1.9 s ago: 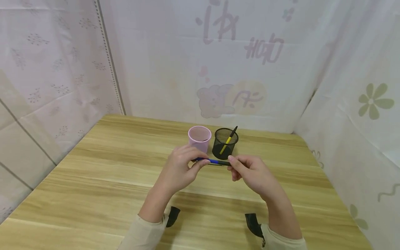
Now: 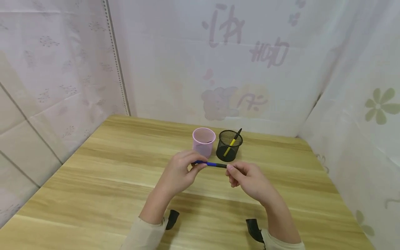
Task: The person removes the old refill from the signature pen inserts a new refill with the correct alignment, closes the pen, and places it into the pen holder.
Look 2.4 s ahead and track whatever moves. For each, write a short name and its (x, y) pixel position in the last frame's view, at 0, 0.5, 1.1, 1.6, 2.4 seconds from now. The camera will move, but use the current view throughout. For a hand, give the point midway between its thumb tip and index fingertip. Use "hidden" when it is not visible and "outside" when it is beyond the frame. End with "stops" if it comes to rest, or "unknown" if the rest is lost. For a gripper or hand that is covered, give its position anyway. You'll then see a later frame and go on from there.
blue and black pen: (213, 165) (218, 166) (220, 165) (226, 155) (242, 146)
right hand: (233, 172) (244, 173) (249, 167) (254, 156) (263, 147)

